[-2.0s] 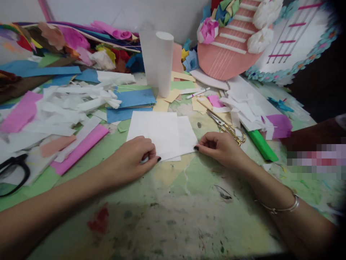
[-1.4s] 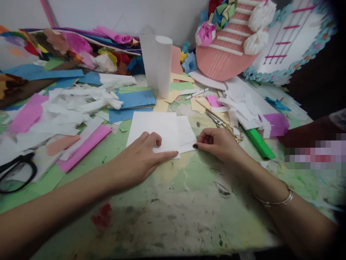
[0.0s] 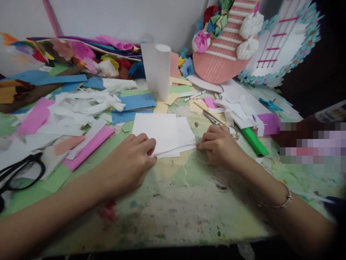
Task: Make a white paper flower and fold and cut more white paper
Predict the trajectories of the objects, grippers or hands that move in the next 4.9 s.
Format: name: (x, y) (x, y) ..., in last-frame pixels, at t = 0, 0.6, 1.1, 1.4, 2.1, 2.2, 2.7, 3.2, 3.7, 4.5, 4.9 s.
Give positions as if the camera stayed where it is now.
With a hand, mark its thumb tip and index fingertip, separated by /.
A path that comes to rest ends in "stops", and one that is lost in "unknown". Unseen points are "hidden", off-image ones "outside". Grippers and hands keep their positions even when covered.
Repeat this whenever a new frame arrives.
white paper sheet with folded edge: (173, 136) (171, 136) (171, 136) (170, 137) (175, 141) (176, 142) (175, 144) (174, 145) (175, 147) (171, 153) (170, 146)
left hand: (147, 161)/(149, 166) (164, 159)/(168, 155) (166, 156)/(165, 155) (168, 152)/(164, 155) (171, 158)/(173, 159) (170, 158)/(175, 159) (159, 151)/(167, 152) (156, 146)/(165, 148) (163, 154)/(172, 153) (151, 160)/(164, 160) (148, 145)/(154, 151)
right hand: (203, 145)/(201, 153) (197, 149)/(190, 152) (184, 149)/(174, 140) (181, 148)/(174, 146) (180, 155)/(180, 161) (181, 157)/(181, 162) (193, 151)/(190, 155) (202, 145)/(198, 150) (190, 158)/(186, 149) (188, 164)/(180, 146) (197, 145)/(189, 142)

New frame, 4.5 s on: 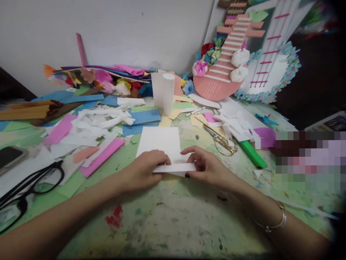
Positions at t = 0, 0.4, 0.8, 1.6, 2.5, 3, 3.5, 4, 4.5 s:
white paper sheet with folded edge: (174, 163) (173, 156) (173, 150) (168, 153) stops
left hand: (156, 169)/(167, 169) (154, 155)/(160, 160) (147, 158)/(154, 158) (160, 175)/(161, 175) (158, 169)/(150, 172) (155, 168)/(171, 167) (155, 167)/(176, 162) (159, 163)/(165, 159) (158, 165)/(175, 166)
right hand: (189, 174)/(182, 156) (197, 156)/(190, 153) (201, 160)/(193, 164) (192, 163)/(189, 167) (188, 158)/(194, 161) stops

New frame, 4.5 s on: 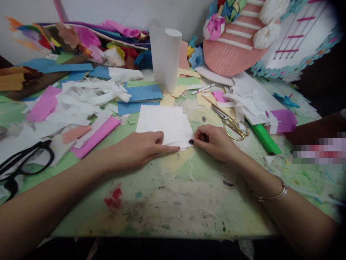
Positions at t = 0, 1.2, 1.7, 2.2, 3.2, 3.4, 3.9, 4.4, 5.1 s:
white paper sheet with folded edge: (170, 132) (171, 133) (170, 133) (171, 134) (188, 114) (196, 99) (194, 104) (199, 110) (198, 110)
gold-handled scissors: (230, 121) (230, 121) (230, 121) (230, 121) (250, 110) (268, 118) (240, 136) (249, 132) (256, 136)
left hand: (159, 148)/(178, 150) (154, 155)/(159, 160) (146, 157)/(141, 164) (139, 157)/(142, 165) (187, 99)/(185, 95) (193, 88)/(190, 83) (204, 89)/(191, 91) (216, 103)/(207, 98) (222, 109)/(209, 105)
right hand: (193, 141)/(198, 144) (199, 143)/(198, 152) (203, 143)/(203, 152) (223, 129)/(214, 135) (244, 110)/(237, 107) (303, 116)/(240, 127) (260, 138)/(218, 137) (268, 134)/(220, 135) (285, 149)/(221, 135)

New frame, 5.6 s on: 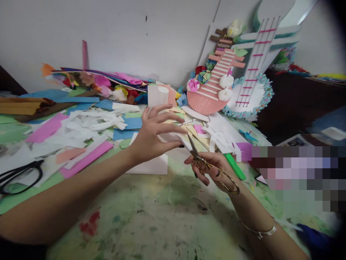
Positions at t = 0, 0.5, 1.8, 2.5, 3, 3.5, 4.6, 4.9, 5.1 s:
white paper sheet with folded edge: (173, 139) (176, 161) (171, 180) (175, 170) (168, 175) (164, 177) (172, 175) (171, 177) (171, 178)
gold-handled scissors: (207, 165) (210, 177) (209, 179) (215, 173) (213, 174) (209, 178) (206, 179) stops
left hand: (185, 142)/(187, 131) (183, 167)/(188, 165) (182, 174)/(181, 178) (169, 167)/(182, 158) (172, 163)/(181, 160) (169, 169)/(181, 173) (180, 173)/(176, 173) stops
right hand: (211, 173)/(187, 163) (225, 197)/(196, 173) (222, 194)/(198, 178) (232, 186)/(204, 175) (231, 189)/(204, 175) (224, 196)/(198, 177) (223, 196)/(194, 177) stops

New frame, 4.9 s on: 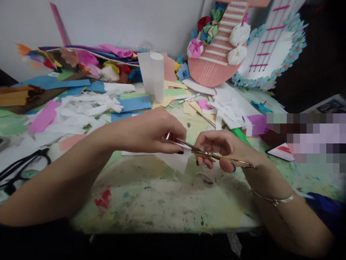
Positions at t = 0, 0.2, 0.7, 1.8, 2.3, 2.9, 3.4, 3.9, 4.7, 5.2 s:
white paper sheet with folded edge: (173, 156) (173, 157) (173, 157) (173, 157) (173, 157) (171, 157) (167, 141) (170, 133) stops
gold-handled scissors: (211, 155) (211, 155) (211, 155) (210, 156) (209, 156) (209, 155) (214, 146) (219, 141) (221, 144) (220, 146)
left hand: (182, 149)/(178, 152) (182, 149)/(178, 152) (181, 148)/(179, 153) (182, 150)/(178, 154) (180, 149)/(177, 154) (178, 149)/(177, 153) (156, 135)/(161, 132) (161, 121)/(159, 120) (163, 125)/(164, 122) (164, 126)/(168, 124)
right hand: (231, 173)/(198, 155) (234, 173)/(198, 155) (235, 171)/(198, 154) (228, 173)/(198, 155) (216, 173)/(198, 156) (204, 165)/(201, 156) (209, 155)/(206, 147) (227, 153)/(208, 141) (243, 159)/(208, 146) (243, 162)/(207, 146)

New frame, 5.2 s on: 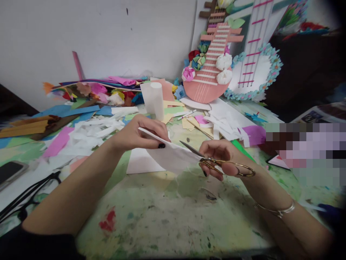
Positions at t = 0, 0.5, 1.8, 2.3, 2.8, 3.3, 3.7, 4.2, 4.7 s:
left hand: (164, 146)/(167, 144) (162, 147)/(167, 144) (165, 150)/(168, 144) (168, 147)/(172, 144) (170, 149)/(170, 145) (172, 151)/(174, 147) (170, 149)/(171, 146) (168, 146)/(169, 141) (168, 147)/(170, 143)
right hand: (232, 176)/(203, 162) (233, 177)/(204, 162) (220, 178)/(201, 160) (230, 179)/(202, 161) (228, 176)/(204, 161) (227, 174)/(204, 160) (212, 174)/(202, 159) (215, 175)/(202, 161) (206, 181)/(201, 161)

